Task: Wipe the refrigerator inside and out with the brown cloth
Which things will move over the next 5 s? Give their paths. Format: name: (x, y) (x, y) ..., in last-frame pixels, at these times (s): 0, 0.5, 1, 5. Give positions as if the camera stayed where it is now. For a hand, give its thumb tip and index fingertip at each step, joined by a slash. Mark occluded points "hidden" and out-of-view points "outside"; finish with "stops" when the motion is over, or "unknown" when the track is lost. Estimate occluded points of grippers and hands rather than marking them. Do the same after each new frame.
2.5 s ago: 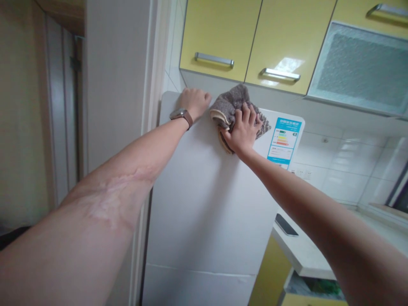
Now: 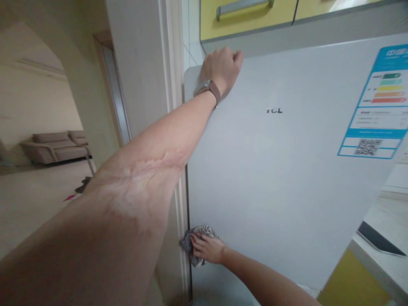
brown patterned cloth: (198, 244) (201, 200) (237, 127) (265, 244)
right hand: (196, 255)/(195, 248) (204, 211)/(198, 205) (239, 145)/(228, 126) (273, 252)/(263, 250)

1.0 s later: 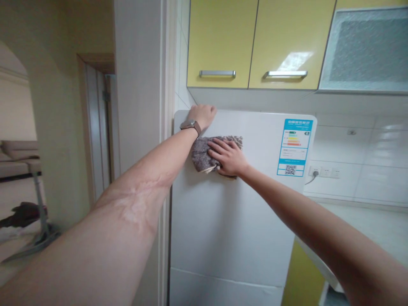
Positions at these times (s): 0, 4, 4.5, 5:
brown patterned cloth: (214, 154) (240, 253) (252, 147) (250, 128)
right hand: (215, 167)/(207, 153) (246, 258)/(239, 259) (259, 153)/(265, 165) (239, 141)/(247, 123)

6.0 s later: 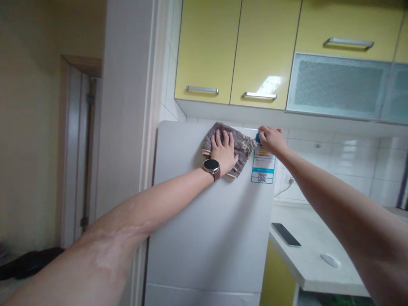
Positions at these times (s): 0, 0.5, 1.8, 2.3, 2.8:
brown patterned cloth: (228, 149) (230, 149) (167, 181) (155, 256) (159, 272)
left hand: (238, 154)/(231, 133) (249, 153)/(246, 130) (184, 184)/(174, 167) (166, 261)/(161, 247) (167, 268)/(162, 256)

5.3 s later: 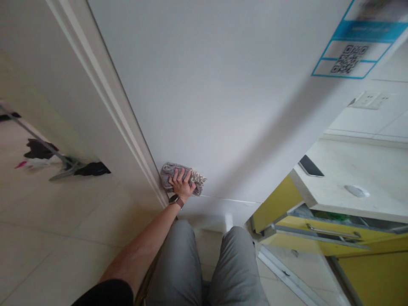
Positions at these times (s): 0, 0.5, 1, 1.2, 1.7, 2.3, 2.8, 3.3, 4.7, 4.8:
brown patterned cloth: (182, 179) (188, 190) (183, 149) (172, 99) outside outside (210, 54) (213, 66) (211, 79) (210, 84)
left hand: (194, 178)/(191, 170) (196, 189)/(191, 182) (195, 143)/(190, 128) (185, 84)/(172, 58) outside outside (245, 46)/outside (241, 47)/outside (238, 69)/(236, 22) (238, 75)/(235, 30)

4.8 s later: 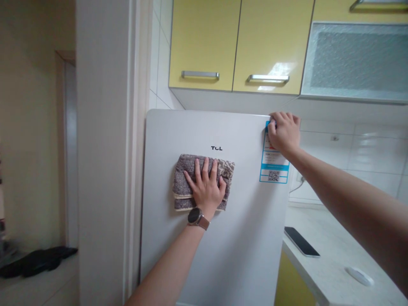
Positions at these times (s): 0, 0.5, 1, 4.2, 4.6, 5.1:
brown patterned cloth: (203, 183) (202, 194) (202, 204) (199, 296) (199, 244) (220, 149)
left hand: (220, 178)/(216, 160) (219, 189)/(216, 172) (219, 198)/(215, 182) (212, 292)/(211, 279) (216, 239)/(215, 223) (239, 149)/(237, 127)

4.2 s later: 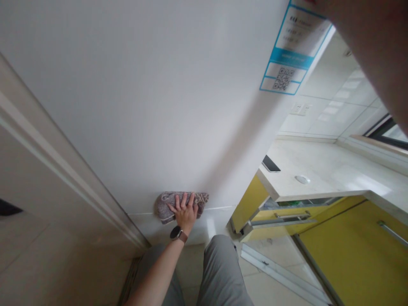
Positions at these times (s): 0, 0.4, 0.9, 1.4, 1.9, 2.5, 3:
brown patterned cloth: (182, 207) (175, 176) outside outside outside (225, 43) (224, 102)
left hand: (193, 203)/(192, 196) (194, 169)/(193, 155) outside outside outside (273, 48)/outside (259, 102)/(254, 53)

